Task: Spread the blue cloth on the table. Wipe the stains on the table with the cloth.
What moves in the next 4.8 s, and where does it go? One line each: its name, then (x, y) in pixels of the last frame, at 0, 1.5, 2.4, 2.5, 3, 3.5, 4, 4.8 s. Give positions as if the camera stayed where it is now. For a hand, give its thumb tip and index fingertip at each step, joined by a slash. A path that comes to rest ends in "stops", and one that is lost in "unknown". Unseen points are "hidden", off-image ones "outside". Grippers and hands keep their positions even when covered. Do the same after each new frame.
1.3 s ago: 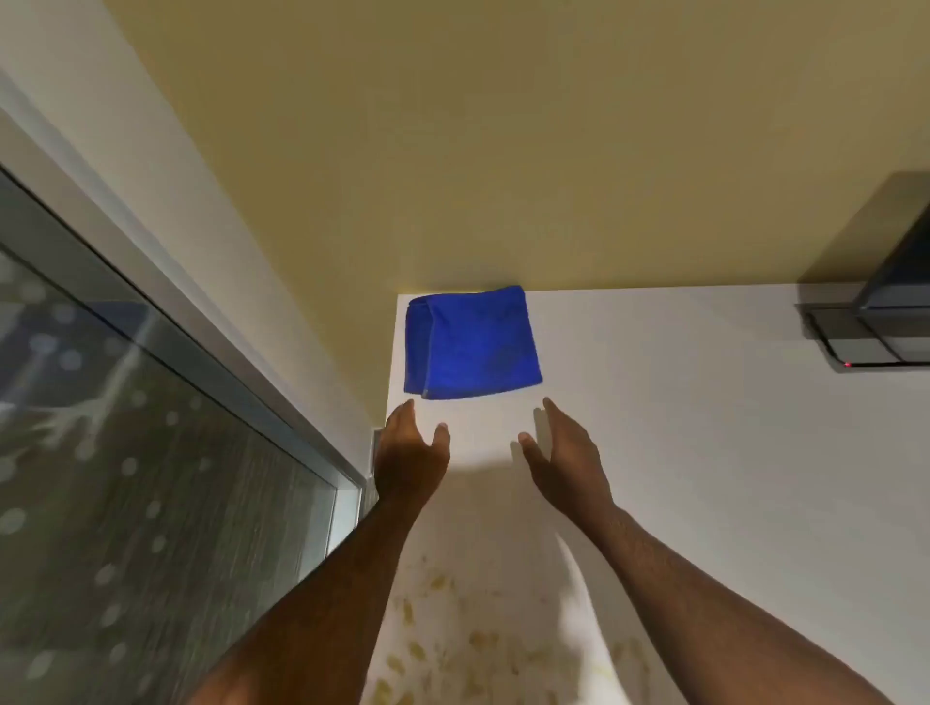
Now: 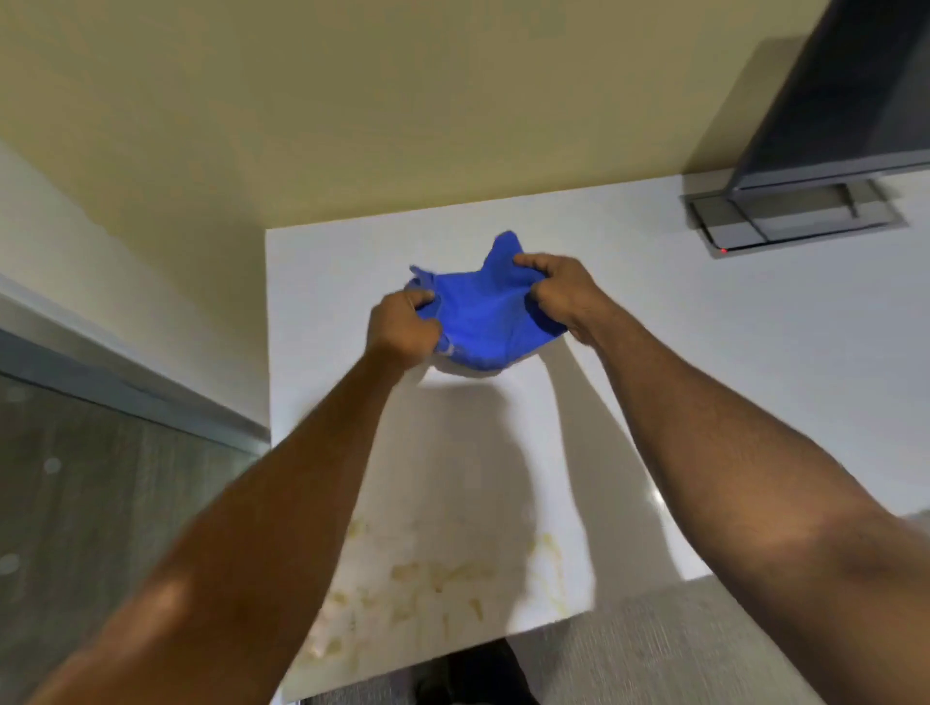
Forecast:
blue cloth: (484, 310) (669, 436) (620, 513) (605, 552) (586, 501) (567, 520) (481, 582) (561, 462)
left hand: (438, 339)/(436, 306) (336, 383)/(305, 344) stops
right hand: (554, 310)/(525, 270) (641, 411)/(664, 377) (580, 503)/(595, 455) (576, 535)/(577, 483) (550, 470)/(556, 426) (540, 499)/(541, 450) (471, 558)/(462, 504) (526, 437)/(543, 397)

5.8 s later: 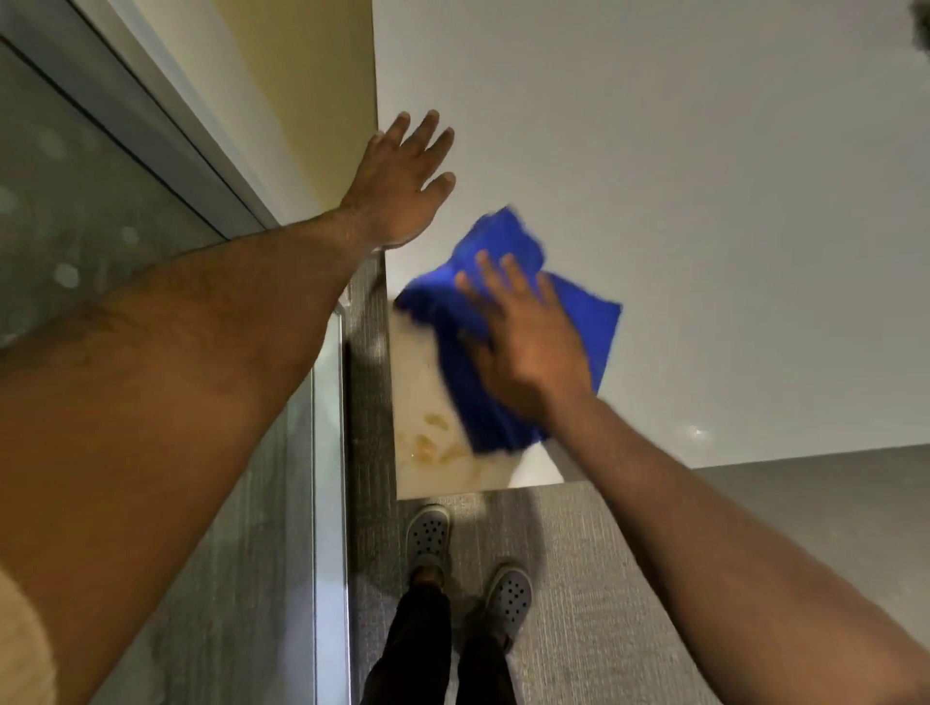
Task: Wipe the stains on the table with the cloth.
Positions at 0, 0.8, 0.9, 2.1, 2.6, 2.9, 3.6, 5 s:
blue cloth: (509, 331) (541, 308) (491, 323) (428, 410) (711, 354) (552, 382) (504, 416) (446, 441)
left hand: (446, 177)/(443, 135) (445, 186)/(450, 145) (445, 186)/(449, 143) (451, 189)/(453, 144) (446, 190)/(443, 144) (465, 198)/(453, 151) (432, 194)/(432, 151) (430, 190)/(436, 147)
right hand: (469, 338)/(465, 285) (494, 299)/(498, 248) (446, 320)/(444, 266) (391, 419)/(372, 367) (670, 336)/(681, 286) (516, 378)/(523, 323) (461, 437)/(438, 383) (403, 495)/(391, 461)

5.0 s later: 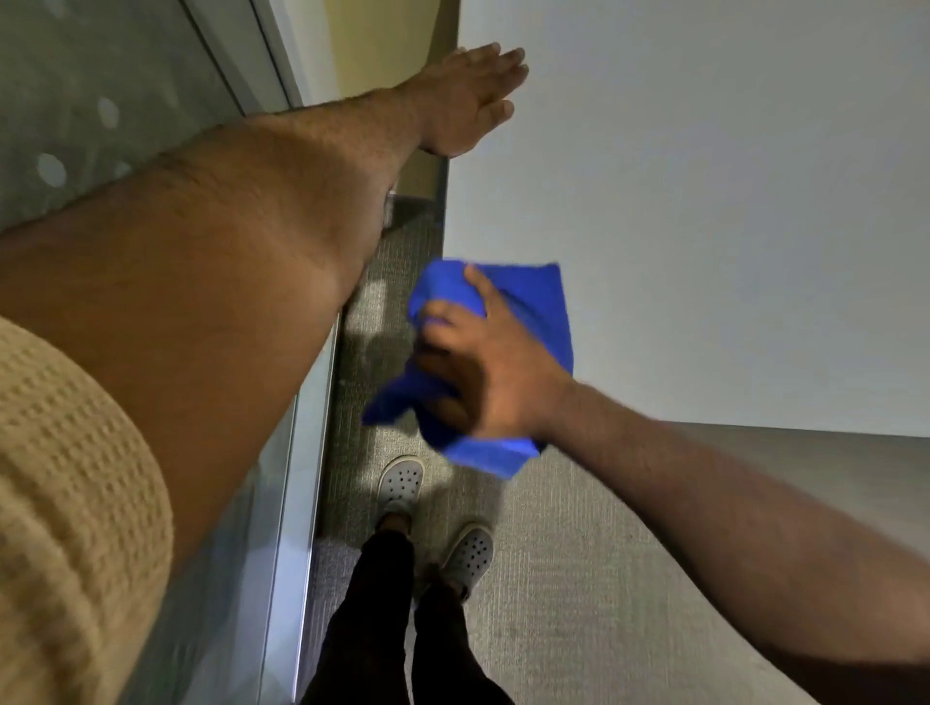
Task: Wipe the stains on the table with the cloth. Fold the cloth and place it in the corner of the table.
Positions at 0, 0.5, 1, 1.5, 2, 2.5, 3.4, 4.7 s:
blue cloth: (485, 360) (741, 331) (796, 385) (683, 388) (648, 389) (656, 382) (701, 289) (672, 246)
left hand: (505, 108)/(515, 66) (542, 162)/(515, 104) (539, 219)/(493, 162) (543, 243)/(496, 168) (534, 237)/(494, 165) (540, 246)/(502, 166) (538, 248)/(506, 167) (630, 230)/(588, 202)
right hand: (437, 404)/(424, 373) (710, 302)/(733, 261) (774, 363)/(811, 368) (678, 367)/(715, 376) (625, 374)/(667, 396) (644, 369)/(695, 371) (641, 230)/(695, 216) (741, 235)/(750, 228)

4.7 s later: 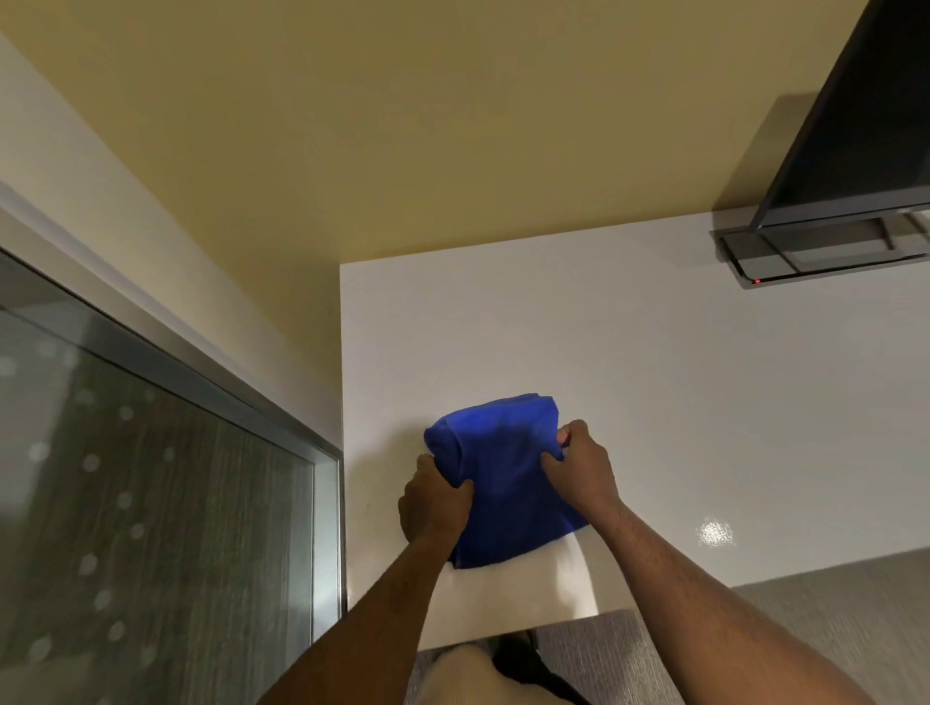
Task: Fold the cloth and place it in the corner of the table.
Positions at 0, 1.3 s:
blue cloth: (506, 477) (422, 299)
left hand: (470, 476)/(440, 460) (405, 317)/(370, 270)
right hand: (553, 454)/(559, 448) (457, 300)/(467, 252)

